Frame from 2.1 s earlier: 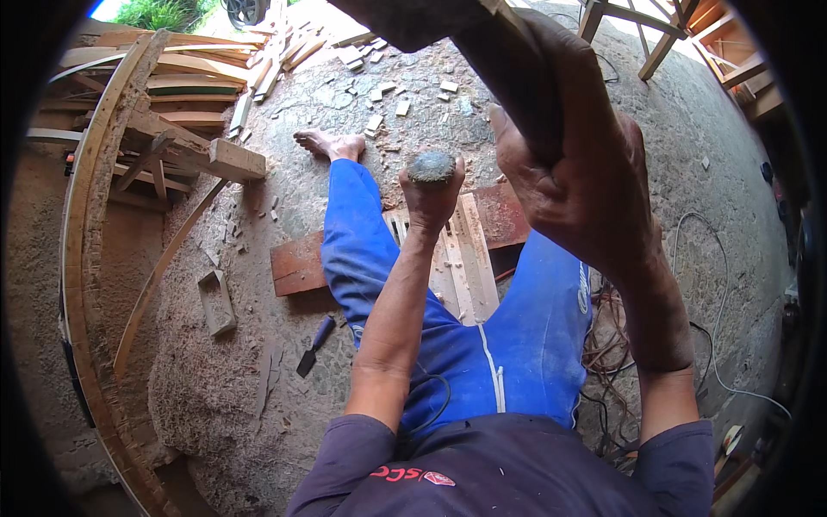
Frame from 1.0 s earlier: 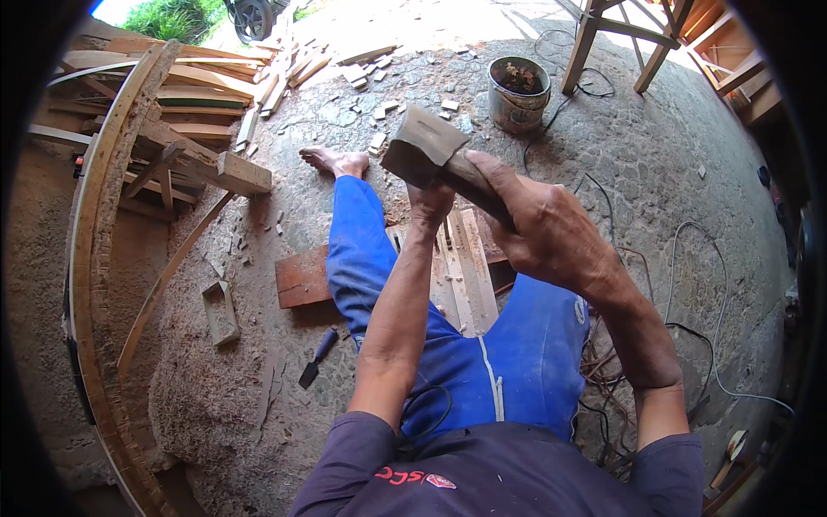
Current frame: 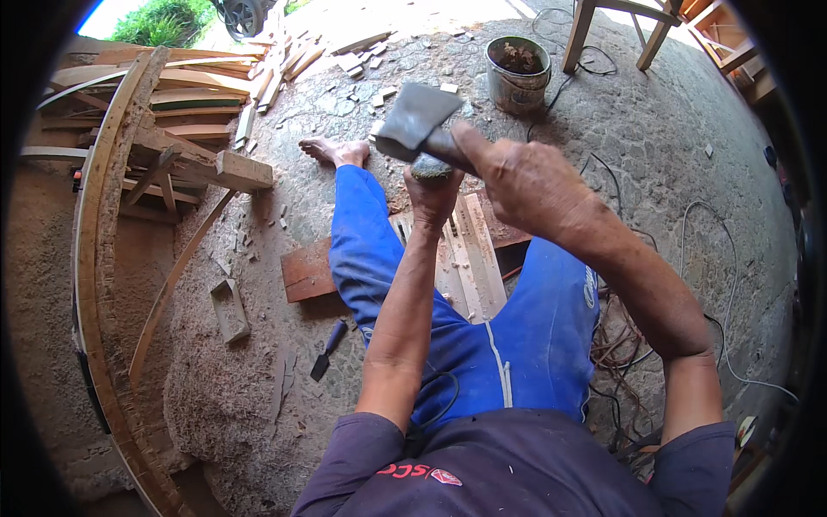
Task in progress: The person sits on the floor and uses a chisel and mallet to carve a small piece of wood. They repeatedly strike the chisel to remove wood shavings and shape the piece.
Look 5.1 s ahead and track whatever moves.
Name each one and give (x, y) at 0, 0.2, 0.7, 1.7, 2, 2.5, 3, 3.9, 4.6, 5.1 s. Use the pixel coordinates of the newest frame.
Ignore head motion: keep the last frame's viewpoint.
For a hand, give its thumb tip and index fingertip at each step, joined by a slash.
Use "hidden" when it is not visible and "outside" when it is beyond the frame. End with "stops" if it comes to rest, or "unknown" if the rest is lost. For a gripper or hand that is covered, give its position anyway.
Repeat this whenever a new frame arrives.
hatchet with wooden handle: (442, 143) (484, 207) (458, 168) (433, 78) (493, 172) (559, 214) (551, 212) (532, 201) (554, 201) hidden
long chisel with mushroomed handle: (432, 169) (456, 228) (438, 182) (433, 155) (450, 208) (436, 169) (429, 146) (417, 172) (413, 154) (425, 162)
left hand: (465, 164)/(454, 156) (487, 203)/(467, 183) (465, 168)/(457, 156) (448, 133)/(446, 132) (468, 188)/(455, 188) (437, 128)/(436, 136) (429, 117)/(423, 117) (423, 138)/(423, 143) (442, 139)/(429, 148) (460, 149)/(443, 156)
right hand: (496, 177)/(481, 143) (515, 237)/(495, 187) (500, 198)/(485, 169) (475, 126)/(451, 80) (525, 204)/(509, 168) (562, 241)/(565, 206) (552, 240)/(561, 218) (534, 229)/(540, 214) (552, 229)/(559, 204) unknown

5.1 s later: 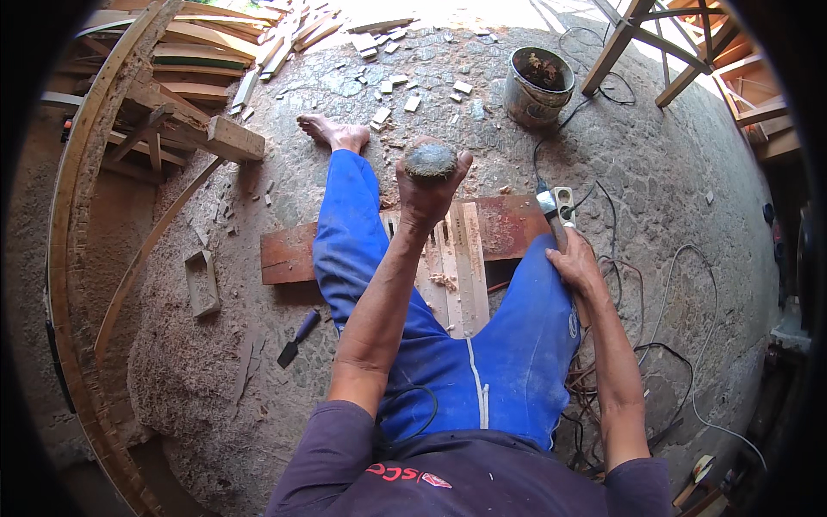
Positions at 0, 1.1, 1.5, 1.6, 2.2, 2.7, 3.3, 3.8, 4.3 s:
hatchet with wooden handle: hidden (559, 225) (566, 222) (561, 221) (473, 190) (473, 191) (474, 200) (465, 198) (607, 91)
long chisel with mushroomed handle: (430, 164) (446, 167) (440, 168) (433, 171) hidden hidden (427, 185) (433, 178) (438, 170)
left hand: (470, 157)/(450, 161) (478, 163)/(460, 164) (475, 166)/(459, 164) (474, 168)/(456, 165) (470, 180)/(462, 168) (467, 163)/(456, 149) (461, 169)/(454, 157) (472, 181)/(458, 160) (473, 164)/(463, 163)

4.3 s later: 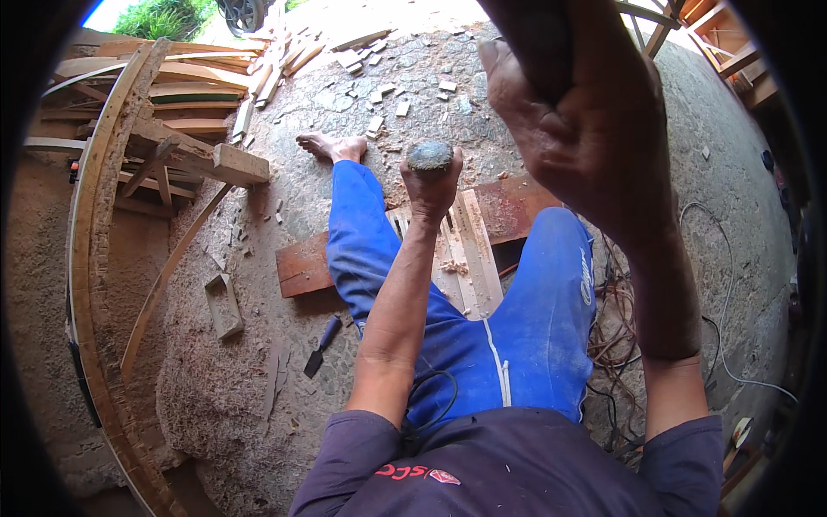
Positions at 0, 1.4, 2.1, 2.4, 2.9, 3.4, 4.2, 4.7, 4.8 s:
hatchet with wooden handle: (536, 39) outside (578, 6) (481, 213) (461, 174) (450, 142) (546, 204) (564, 229) (562, 227)
long chisel with mushroomed handle: (430, 160) (430, 156) (425, 167) (450, 227) (440, 197) (431, 169) (429, 153) (435, 167) (428, 154)
left hand: (461, 149)/(452, 151) (462, 152)/(453, 153) (459, 158)/(451, 161) (477, 196)/(463, 179) (472, 173)/(461, 163) (456, 150)/(446, 147) (442, 127)/(442, 130) (457, 126)/(448, 134) (452, 116)/(443, 122)
right hand: (497, 112)/(475, 14) (508, 32)/outside (501, 98)/(489, 21) (511, 242)/(488, 185) (512, 191)/(493, 148) (503, 184)/(480, 135) (559, 236)/(558, 197) (565, 254)/(573, 222) (566, 251)/(573, 221)

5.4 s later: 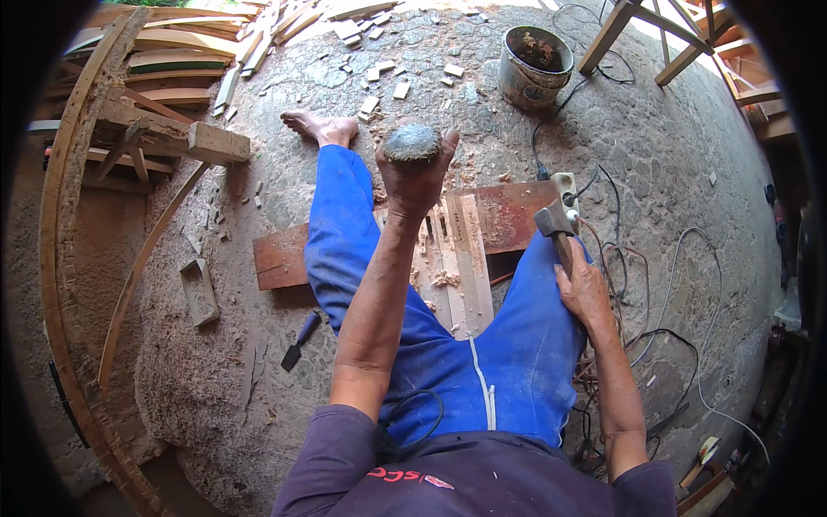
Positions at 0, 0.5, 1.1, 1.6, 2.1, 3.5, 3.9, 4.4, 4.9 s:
hatchet with wooden handle: (561, 240) (561, 242) (561, 241) (560, 240) (562, 239) (458, 190) (474, 151) (461, 205) (485, 230)
long chisel with mushroomed handle: (412, 147) (435, 159) (430, 156) (404, 161) (430, 158) hidden (422, 172) (432, 199) (442, 227)
left hand: (451, 132)/(434, 141) (476, 150)/(450, 149) (473, 148)/(448, 147) (440, 144)/(429, 156) (470, 152)/(446, 151) (458, 171)/(448, 156) (458, 164)/(447, 162) (464, 164)/(457, 152) (483, 203)/(475, 187)
right hand: (561, 267)/(573, 237) (560, 268)/(572, 237) (560, 267)/(572, 235) (559, 266)/(571, 236) (560, 266)/(572, 232) (506, 233)/(481, 175) (522, 224)/(512, 121) (511, 245)/(495, 178) (518, 272)/(506, 215)

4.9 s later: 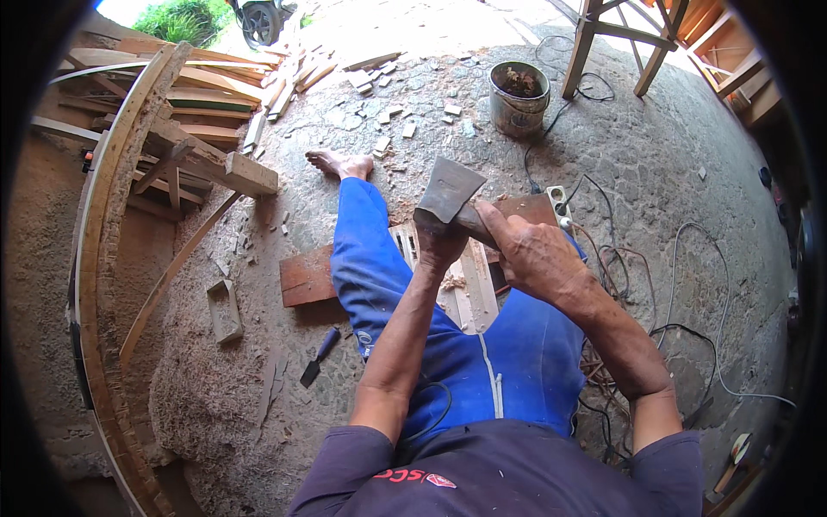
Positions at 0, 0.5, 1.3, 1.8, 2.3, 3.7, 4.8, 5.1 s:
hatchet with wooden handle: (470, 218) (482, 86) (463, 226) (563, 48) (439, 154) (549, 249) (543, 246) (543, 243)
long chisel with mushroomed handle: (439, 229) (434, 188) (434, 189) (434, 190) (416, 178) (388, 141) (413, 166) (414, 164)
left hand: (472, 205)/(463, 193) (461, 187)/(451, 186) (468, 217)/(458, 204) (460, 180)/(451, 186) (446, 176)/(440, 167) (398, 105)/(393, 113) (431, 139)/(425, 141) (430, 139)/(425, 142)
right hand: (504, 252)/(485, 203) (489, 168)/(483, 101) (502, 255)/(481, 214) (489, 120)/(494, 52) (486, 203)/(469, 157) (552, 270)/(557, 238) (544, 269)/(549, 239) (544, 267)/(549, 237)

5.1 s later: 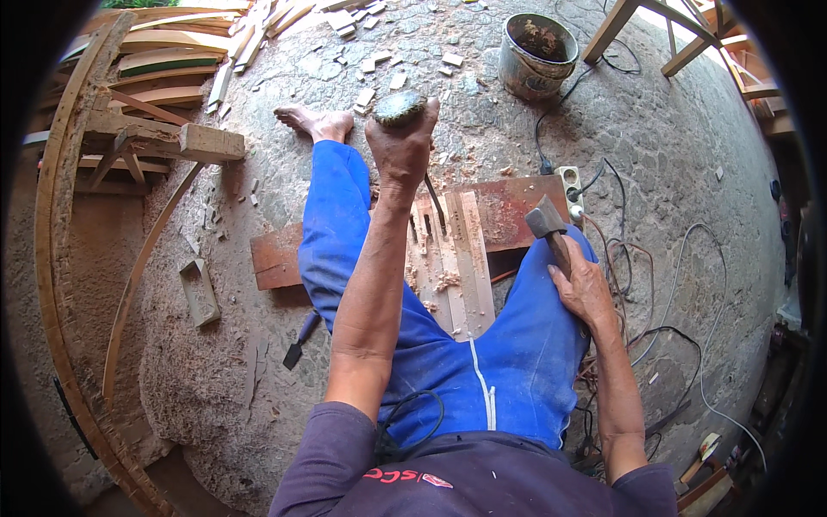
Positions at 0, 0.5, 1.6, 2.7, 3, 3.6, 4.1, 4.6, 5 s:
hatchet with wooden handle: (556, 242) (555, 240) (465, 67) (481, 174) (653, 125) (471, 82) (554, 194) (566, 246) (565, 244)
long chisel with mushroomed handle: (411, 137) (438, 129) (411, 133) (426, 138) (430, 140) (426, 143) (426, 153) (426, 138) (407, 161)
left hand: (434, 106)/(428, 109) (464, 108)/(458, 111) (435, 124)/(433, 125) (456, 138)/(449, 132) (461, 140)/(452, 142) (438, 99)/(434, 101) (436, 113)/(431, 117) (468, 131)/(451, 135) (437, 145)/(425, 154)
right hand: (553, 269)/(563, 235) (553, 268)/(563, 234) (502, 151)/(496, 47) (515, 225)/(505, 170) unknown

